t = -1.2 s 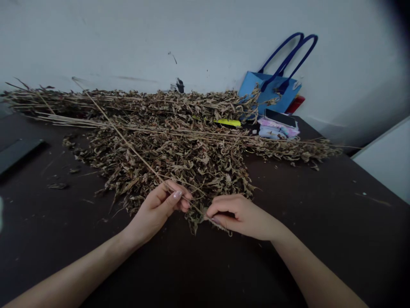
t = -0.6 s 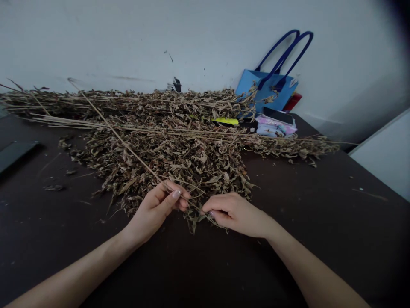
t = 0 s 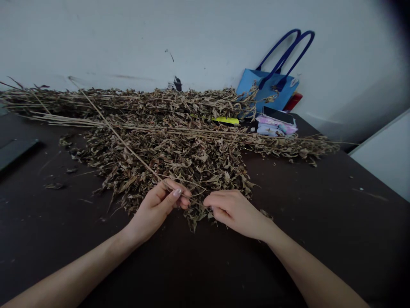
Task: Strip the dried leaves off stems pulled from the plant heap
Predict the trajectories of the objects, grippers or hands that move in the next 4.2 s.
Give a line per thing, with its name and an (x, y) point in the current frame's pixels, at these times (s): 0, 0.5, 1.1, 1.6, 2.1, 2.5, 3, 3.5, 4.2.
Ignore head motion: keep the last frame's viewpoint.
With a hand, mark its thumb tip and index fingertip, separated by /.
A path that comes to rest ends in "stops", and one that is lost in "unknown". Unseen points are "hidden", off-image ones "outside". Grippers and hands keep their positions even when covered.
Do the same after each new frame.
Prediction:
left hand: (181, 191)/(185, 195) (181, 190)/(184, 194) (182, 190)/(184, 194) (182, 191)/(185, 193) (183, 192)/(185, 194) (181, 191)/(185, 195) (183, 200)/(188, 205) (186, 204)/(190, 209) (192, 209)/(192, 212)
right hand: (213, 206)/(209, 213) (216, 200)/(211, 212) (210, 218)/(202, 219) (213, 212)/(208, 214) (217, 207)/(208, 213) (222, 187)/(213, 186) (215, 194)/(202, 188) (217, 193)/(207, 197) (196, 230)/(190, 197)

